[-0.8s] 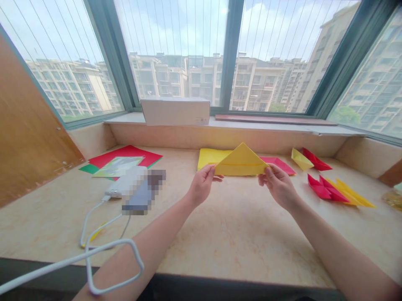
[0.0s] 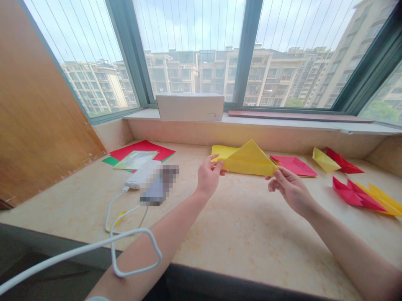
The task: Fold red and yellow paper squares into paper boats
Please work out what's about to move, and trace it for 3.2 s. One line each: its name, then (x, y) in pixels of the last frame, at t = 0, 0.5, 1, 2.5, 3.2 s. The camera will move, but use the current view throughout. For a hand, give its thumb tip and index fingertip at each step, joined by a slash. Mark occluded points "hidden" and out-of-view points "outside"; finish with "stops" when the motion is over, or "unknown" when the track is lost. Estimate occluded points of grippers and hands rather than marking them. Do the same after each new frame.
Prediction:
yellow folded origami paper: (250, 160) (252, 163) (250, 172) (246, 172) (237, 164)
left hand: (224, 161)/(221, 156) (235, 174)/(233, 167) (232, 172)/(236, 171) (252, 189)/(259, 184) (240, 179)/(238, 174)
right hand: (276, 172)/(269, 174) (277, 169)/(272, 163) (265, 177)/(258, 171) (256, 192)/(251, 176) (178, 176)/(176, 184)

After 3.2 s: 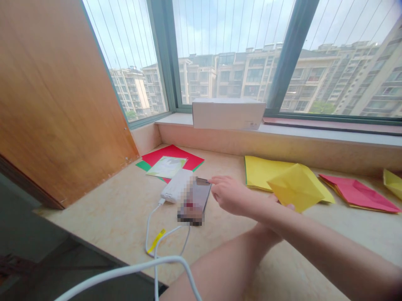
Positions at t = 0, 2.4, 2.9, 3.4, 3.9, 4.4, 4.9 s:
yellow folded origami paper: (296, 187) hidden (306, 193) (292, 178) (301, 187) (308, 189) (307, 193)
right hand: (221, 193)/(219, 202) (217, 217)/(216, 226) (217, 209)/(214, 217) (298, 211)/(287, 209) (323, 200)/(321, 195) (330, 202)/(330, 201) (334, 197)/(319, 197)

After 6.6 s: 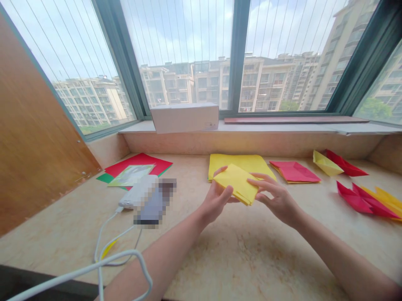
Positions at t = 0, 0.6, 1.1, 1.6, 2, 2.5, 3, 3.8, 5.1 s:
yellow folded origami paper: (237, 182) (243, 189) (245, 198) (247, 193) (245, 194) (243, 190) (245, 188) (246, 183) (246, 207)
left hand: (233, 187)/(226, 167) (237, 197)/(231, 181) (237, 197)/(239, 189) (235, 188)/(237, 178) (230, 181)/(235, 188) (227, 182)/(232, 186) (228, 180)/(231, 171) (233, 182)/(236, 187) (237, 186)/(241, 197)
right hand: (254, 195)/(247, 182) (260, 190)/(250, 182) (264, 192)/(249, 188) (259, 183)/(255, 187) (261, 186)/(254, 185) (260, 185)/(257, 183) (263, 179)/(263, 186) (263, 177)/(258, 174) (259, 184)/(263, 200)

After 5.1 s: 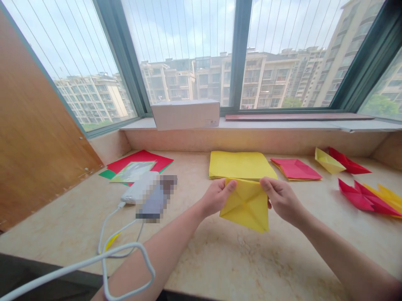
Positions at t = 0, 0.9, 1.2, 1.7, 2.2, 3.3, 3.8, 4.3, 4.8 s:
yellow folded origami paper: (246, 203) (243, 177) (238, 184) (240, 187) (241, 187) (244, 179) (244, 178) (246, 181) (248, 182)
left hand: (238, 182)/(241, 194) (231, 174)/(227, 173) (232, 175)/(237, 172) (238, 181)/(237, 171) (245, 187)/(245, 179) (241, 185)/(243, 179) (242, 183)/(243, 182) (239, 183)/(244, 193) (236, 180)/(240, 194)
right hand: (259, 180)/(263, 197) (257, 189)/(246, 179) (255, 192)/(240, 186) (255, 198)/(242, 192) (251, 200)/(246, 200) (263, 181)/(261, 184) (263, 176)/(259, 164) (271, 178)/(257, 196) (273, 177)/(263, 202)

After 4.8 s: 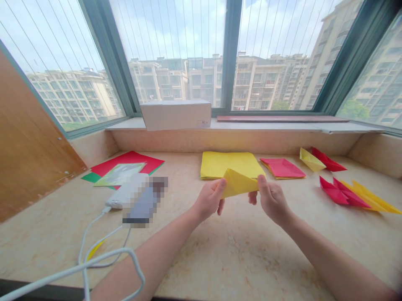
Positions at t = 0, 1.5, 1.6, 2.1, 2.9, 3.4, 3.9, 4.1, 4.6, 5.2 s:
left hand: (226, 180)/(230, 194) (237, 196)/(230, 175) (237, 196)/(231, 176) (241, 199)/(237, 184) (222, 180)/(236, 181) (239, 189)/(239, 185) (242, 196)/(241, 194) (243, 199)/(244, 197) (246, 197)/(246, 196) (247, 198)/(245, 201)
right hand: (261, 177)/(251, 202) (234, 190)/(234, 190) (233, 192)/(233, 189) (238, 190)/(239, 185) (247, 188)/(237, 181) (239, 187)/(239, 171) (242, 182)/(235, 189) (245, 181)/(235, 193) (246, 178)/(243, 188) (241, 181)/(236, 188)

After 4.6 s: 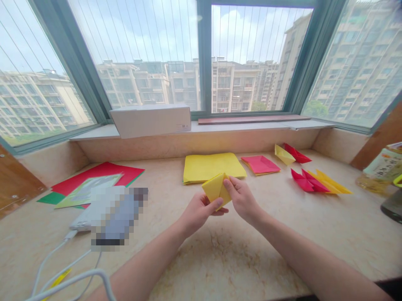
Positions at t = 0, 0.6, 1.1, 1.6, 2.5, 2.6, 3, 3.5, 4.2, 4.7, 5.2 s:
yellow folded origami paper: (217, 190) (220, 190) (222, 189) (219, 186) (216, 183) (217, 183) (215, 182) (218, 180) (210, 186) (215, 201) (216, 206)
left hand: (225, 199)/(227, 197) (227, 200)/(227, 202) (220, 195)/(223, 210) (216, 191)/(222, 208) (213, 190)/(215, 214) (212, 189)/(215, 213) (211, 187)/(215, 210) (216, 192)/(208, 177) (208, 186)/(214, 185) (215, 194)/(218, 200) (210, 193)/(221, 203)
right hand: (224, 180)/(223, 191) (220, 184)/(217, 191) (220, 185)/(221, 194) (216, 192)/(219, 204) (224, 186)/(230, 215) (222, 188)/(230, 214) (225, 183)/(224, 207) (225, 184)/(222, 184) (222, 182)/(217, 184) (224, 186)/(231, 211) (226, 197)/(233, 218)

